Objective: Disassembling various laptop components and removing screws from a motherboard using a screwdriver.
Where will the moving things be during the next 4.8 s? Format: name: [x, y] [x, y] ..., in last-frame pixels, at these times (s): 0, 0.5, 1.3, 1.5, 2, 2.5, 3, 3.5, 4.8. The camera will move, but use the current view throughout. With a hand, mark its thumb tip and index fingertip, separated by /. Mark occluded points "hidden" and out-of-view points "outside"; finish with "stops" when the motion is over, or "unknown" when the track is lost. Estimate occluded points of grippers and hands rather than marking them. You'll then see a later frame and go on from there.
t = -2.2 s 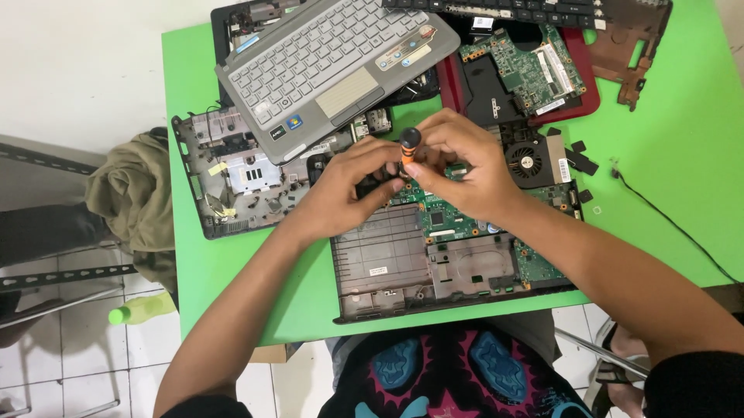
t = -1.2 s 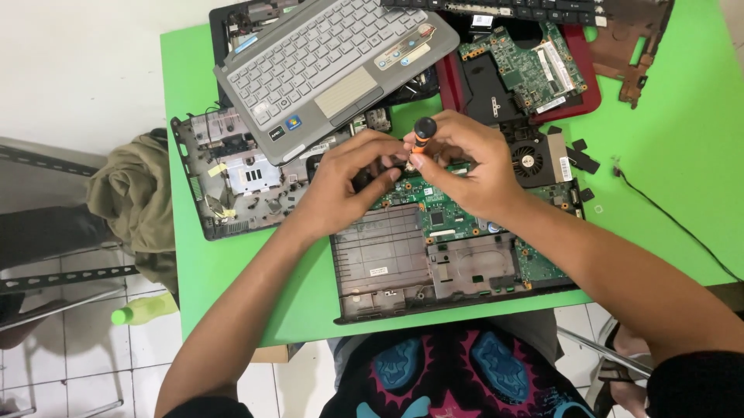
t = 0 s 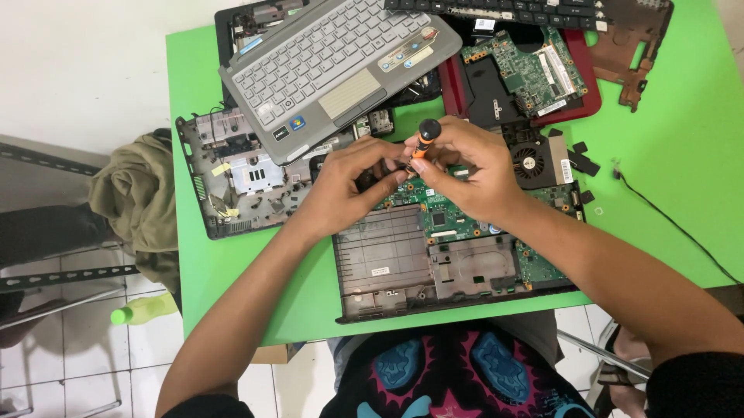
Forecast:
orange and black screwdriver: [422, 147] [425, 147] [439, 138] [439, 136] [440, 135] [430, 140] stops
right hand: [415, 159]/[409, 145] [418, 161]/[412, 142] [436, 145]/[431, 130] [436, 146]/[433, 130] [436, 144]/[432, 128] [423, 149]/[419, 136] [423, 150]/[417, 135] [426, 147]/[420, 134] [424, 146]/[424, 141]

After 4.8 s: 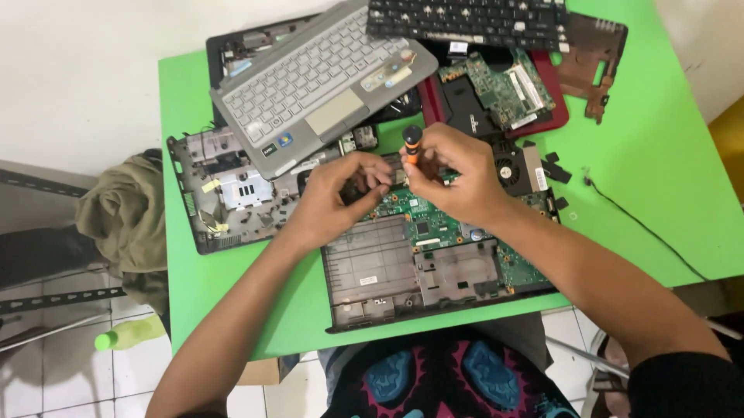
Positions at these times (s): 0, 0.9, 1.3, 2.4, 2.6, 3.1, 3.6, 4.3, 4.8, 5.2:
left hand: [387, 189]/[390, 168] [408, 183]/[423, 148] [409, 189]/[420, 157] [410, 182]/[411, 162] [417, 182]/[408, 161] [414, 184]/[428, 161] [417, 191]/[415, 169] [410, 184]/[421, 160] [415, 187]/[417, 166] [412, 184]/[407, 160]
right hand: [405, 158]/[405, 154] [406, 173]/[419, 168] [409, 170]/[414, 163] [412, 161]/[408, 116] [420, 168]/[411, 114] [420, 156]/[420, 133] [416, 167]/[416, 148] [418, 159]/[418, 137] [418, 164]/[426, 141] [414, 155]/[410, 124]

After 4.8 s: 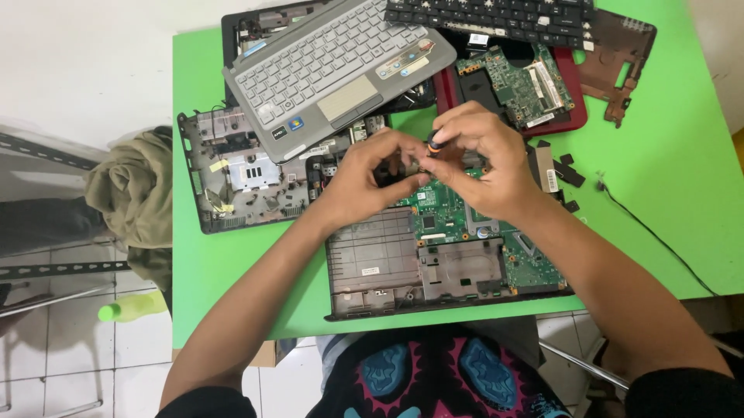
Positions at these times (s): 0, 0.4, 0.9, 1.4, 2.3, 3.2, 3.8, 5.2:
left hand: [425, 180]/[429, 158] [422, 177]/[419, 152] [422, 178]/[421, 154] [426, 177]/[416, 159] [427, 177]/[414, 163] [421, 176]/[416, 168] stops
right hand: [430, 157]/[439, 134] [426, 147]/[425, 114] [429, 154]/[433, 124] [428, 152]/[427, 121] [429, 150]/[425, 117] [430, 150]/[423, 117] [425, 154]/[422, 125] [427, 154]/[424, 129]

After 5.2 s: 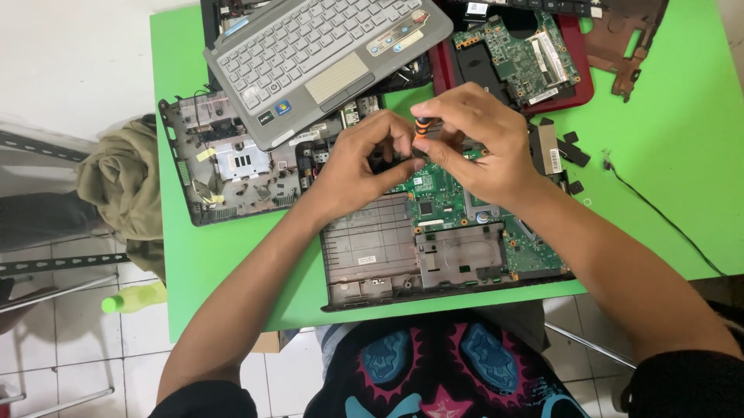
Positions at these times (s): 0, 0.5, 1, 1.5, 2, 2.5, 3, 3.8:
right hand: [421, 137]/[417, 109] [421, 139]/[415, 105] [427, 131]/[422, 94] [426, 130]/[423, 97] [426, 137]/[430, 100] [422, 143]/[428, 106] [423, 133]/[421, 96] [430, 127]/[419, 86]

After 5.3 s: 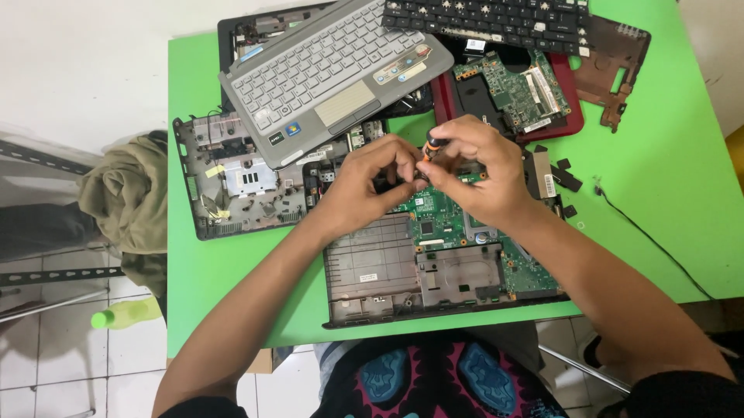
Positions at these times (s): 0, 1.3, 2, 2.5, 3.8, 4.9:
orange and black screwdriver: [429, 153] [469, 122] [446, 139] [448, 135] [423, 178] [409, 198]
left hand: [420, 185]/[411, 181] [420, 176]/[417, 166] [422, 174]/[416, 169] [419, 171]/[420, 166] [412, 161]/[416, 161] [403, 210]/[427, 204]
right hand: [428, 163]/[436, 134] [473, 117]/[508, 82] [446, 136]/[468, 95] [449, 133]/[474, 92] [419, 186]/[424, 144] [411, 204]/[407, 192]

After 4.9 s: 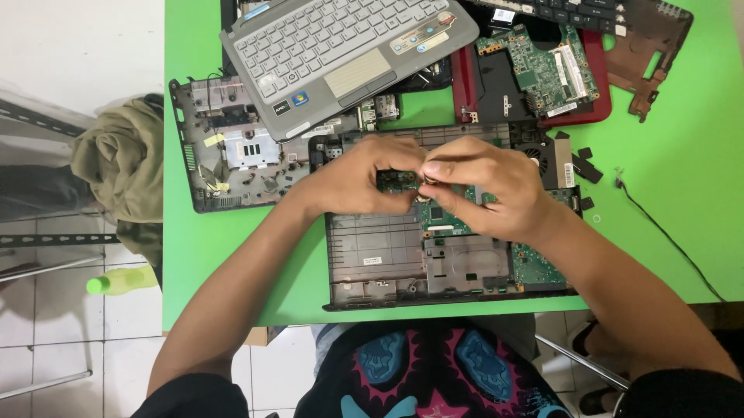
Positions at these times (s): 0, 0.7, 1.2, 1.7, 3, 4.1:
orange and black screwdriver: [425, 180] [431, 176] [429, 173] [430, 172] [434, 167] [422, 181]
left hand: [416, 192]/[443, 186] [431, 204]/[429, 190] [426, 199]/[442, 187] [426, 199]/[440, 187] [433, 202]/[431, 180] [429, 206]/[436, 195]
right hand: [426, 186]/[424, 173] [427, 178]/[426, 160] [429, 173]/[421, 149] [427, 170]/[429, 154] [431, 172]/[435, 151] [422, 189]/[413, 173]

